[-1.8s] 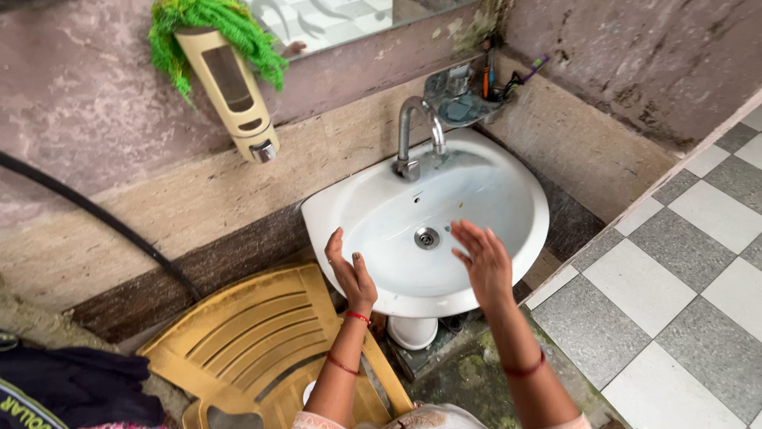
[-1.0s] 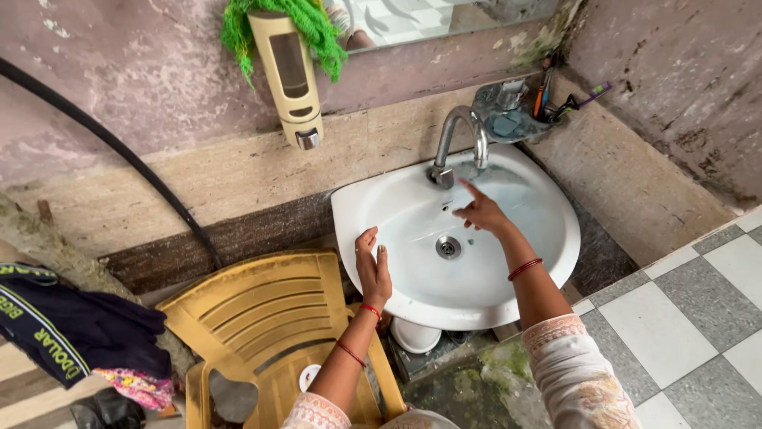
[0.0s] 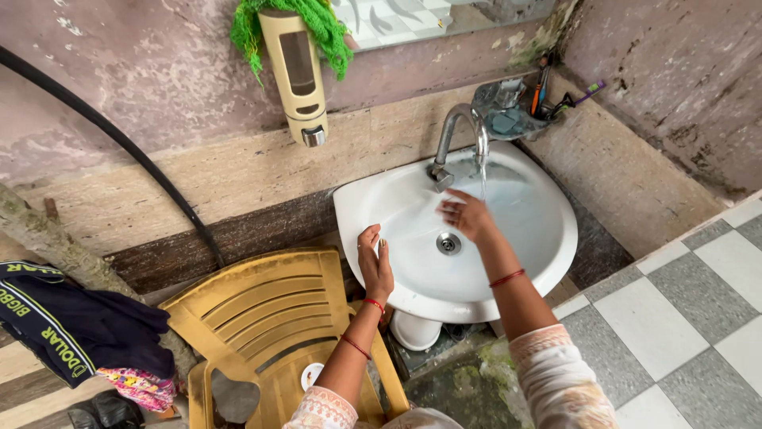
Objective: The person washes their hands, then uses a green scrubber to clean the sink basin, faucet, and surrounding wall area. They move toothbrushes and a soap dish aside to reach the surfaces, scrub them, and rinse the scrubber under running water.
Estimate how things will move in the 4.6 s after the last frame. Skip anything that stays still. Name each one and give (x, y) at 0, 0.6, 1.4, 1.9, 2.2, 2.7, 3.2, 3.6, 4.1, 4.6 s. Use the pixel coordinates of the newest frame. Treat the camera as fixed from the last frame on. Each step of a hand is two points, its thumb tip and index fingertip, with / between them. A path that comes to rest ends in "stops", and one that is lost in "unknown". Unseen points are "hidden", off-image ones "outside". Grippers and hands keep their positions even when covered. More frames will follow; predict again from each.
left hand: (382, 241)/(376, 227) (383, 245)/(381, 232) (455, 198)/(470, 194) (452, 212)/(466, 209) (456, 188)/(460, 184) (455, 208)/(464, 200) (446, 213)/(457, 206) (476, 184)/(479, 180) (448, 208)/(459, 202) (471, 173)/(476, 163)
right hand: (457, 192)/(444, 188) (488, 189)/(480, 194) (491, 205)/(478, 201) (491, 216)/(479, 211) (476, 196)/(465, 190) (486, 206)/(470, 201) (475, 213)/(463, 209) (498, 191)/(489, 187) (485, 211)/(472, 204) (496, 176)/(485, 166)

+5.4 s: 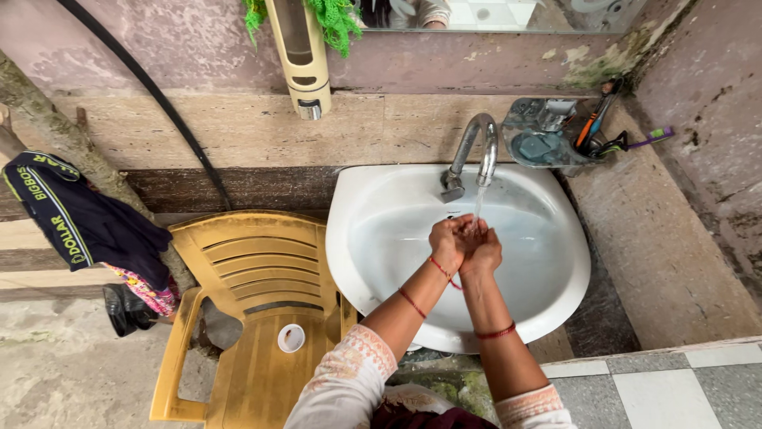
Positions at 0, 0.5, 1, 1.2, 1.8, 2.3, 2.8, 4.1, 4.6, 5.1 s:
green mesh scrubber: (327, 19) (327, 19) (327, 19) (327, 19) hidden hidden hidden hidden (487, 246) (520, 203)
left hand: (455, 222)/(468, 217) (429, 207)/(442, 198) (457, 220)/(470, 217) (466, 214)/(476, 214) (483, 218)/(474, 235) (472, 212)/(474, 219) (470, 208)/(478, 210) outside (472, 247)/(479, 232) (464, 197)/(465, 180)
right hand: (493, 227)/(481, 222) (479, 209)/(457, 199) (501, 229)/(488, 223) (494, 224)/(488, 219) (431, 286)/(430, 301) (486, 219)/(478, 221) (497, 217)/(486, 214) (465, 246)/(462, 252) (489, 225)/(469, 227) (507, 197)/(517, 185)

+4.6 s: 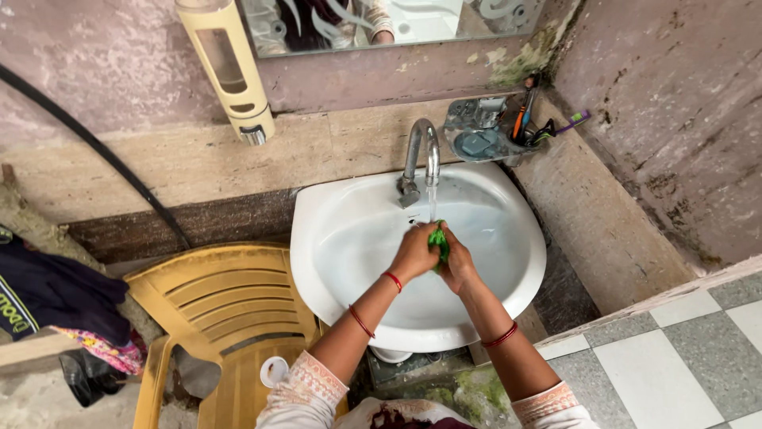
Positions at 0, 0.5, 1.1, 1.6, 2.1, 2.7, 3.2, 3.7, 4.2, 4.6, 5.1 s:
green mesh scrubber: (438, 243) (456, 199) (438, 124) (428, 109) (413, 135) (424, 249) (425, 169) (455, 161) (492, 172) (491, 196) (501, 223)
left hand: (433, 247)/(438, 232) (417, 201)/(416, 185) (416, 202)/(414, 190) (416, 181)/(423, 145) (403, 186)/(437, 148) (431, 221)/(429, 223) (435, 182)/(433, 176) (453, 175)/(443, 165) (467, 176)/(454, 167) stops
right hand: (445, 224)/(428, 229) (456, 196)/(464, 183) (432, 140)/(432, 123) (432, 110)/(431, 104) (439, 139)/(432, 142) (422, 253)/(429, 245) (442, 192)/(435, 182) (450, 182)/(453, 173) (469, 190)/(479, 178) (469, 202)/(470, 198) (491, 183)/(490, 164)

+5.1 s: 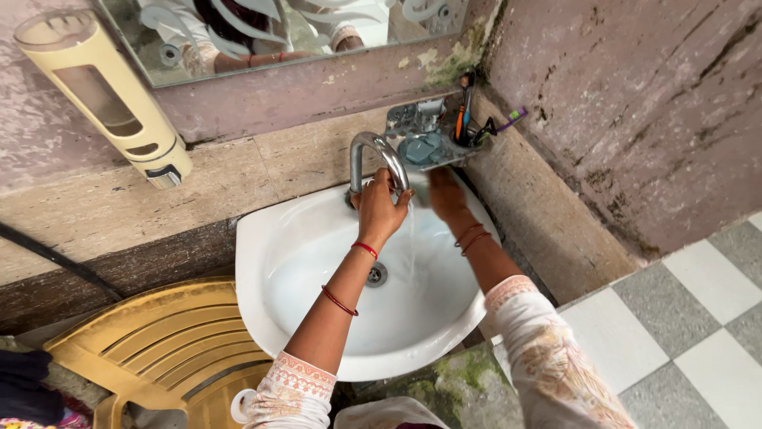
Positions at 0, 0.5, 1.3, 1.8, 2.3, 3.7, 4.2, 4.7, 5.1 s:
green mesh scrubber: (451, 227) (466, 258) (384, 246) (279, 232) (245, 281) (380, 362) (473, 314) (435, 271) (389, 270)
left hand: (411, 193)/(397, 182) (405, 203)/(391, 187) (273, 262)/(265, 250) (209, 307)/(203, 297) (198, 330)/(194, 317) (300, 349)/(294, 341) (347, 316)/(341, 299) (298, 313)/(286, 298) (294, 315)/(287, 302)
right hand: (436, 182)/(432, 163) (460, 263)/(466, 256) (378, 242)/(379, 230) (286, 249)/(279, 223) (268, 273)/(240, 280) (394, 376)/(360, 371) (441, 325)/(455, 325) (434, 272)/(435, 268) (389, 262)/(378, 256)

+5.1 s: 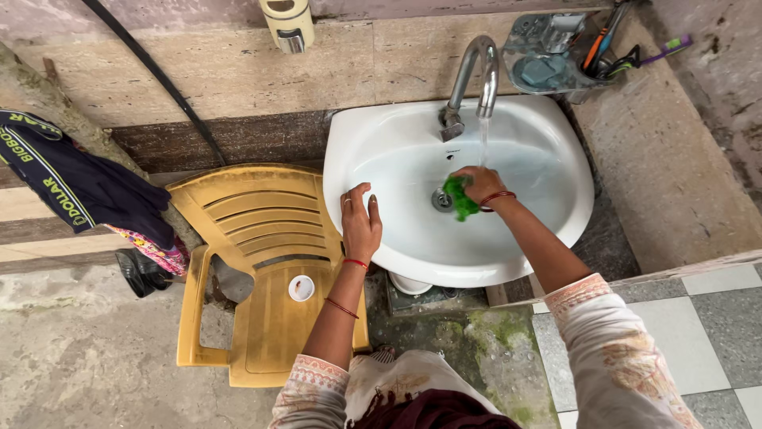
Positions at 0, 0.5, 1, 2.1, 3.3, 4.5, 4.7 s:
green mesh scrubber: (461, 195) (415, 217) (433, 208) (438, 185) (420, 226) (460, 187) (461, 165)
left hand: (373, 200)/(369, 185) (381, 196)/(380, 182) (381, 194)/(378, 182) (378, 194)/(375, 184) (361, 201)/(362, 190) (357, 201)/(357, 191) (353, 203)/(354, 191)
right hand: (464, 187)/(454, 179) (417, 227)/(412, 218) (432, 218)/(419, 199) (439, 201)/(418, 172) (436, 235)/(420, 230) (460, 187)/(455, 176) (466, 163)/(462, 154)

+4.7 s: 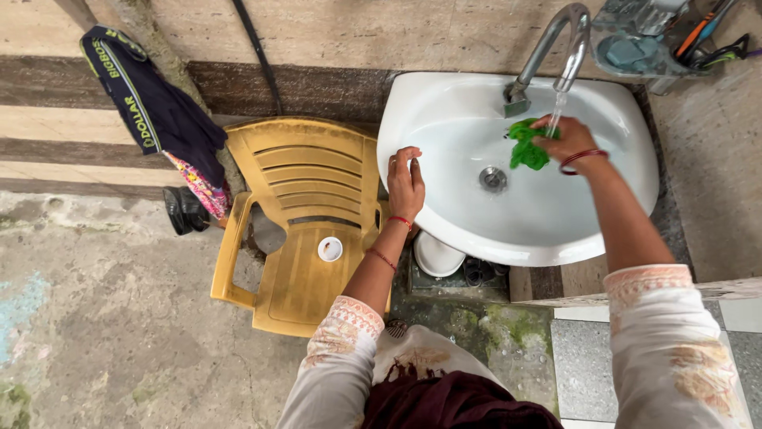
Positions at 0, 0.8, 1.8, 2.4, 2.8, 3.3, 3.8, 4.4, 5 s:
green mesh scrubber: (529, 143) (395, 189) (561, 235) (544, 226) (538, 227) (540, 228) (525, 164) (487, 178) (607, 212)
left hand: (414, 163)/(417, 151) (335, 171)/(334, 163) (414, 175)/(413, 166) (432, 167)/(429, 159) (434, 169)/(430, 161) (435, 170)/(433, 159) (431, 174)/(434, 164) (424, 168)/(428, 160) (442, 165)/(439, 158)
right hand: (534, 141)/(532, 132) (409, 197)/(394, 187) (556, 260)/(549, 236) (532, 231)/(543, 230) (526, 231)/(538, 232) (529, 233)/(541, 232) (522, 148)/(526, 145) (486, 160)/(484, 161) (597, 224)/(593, 227)

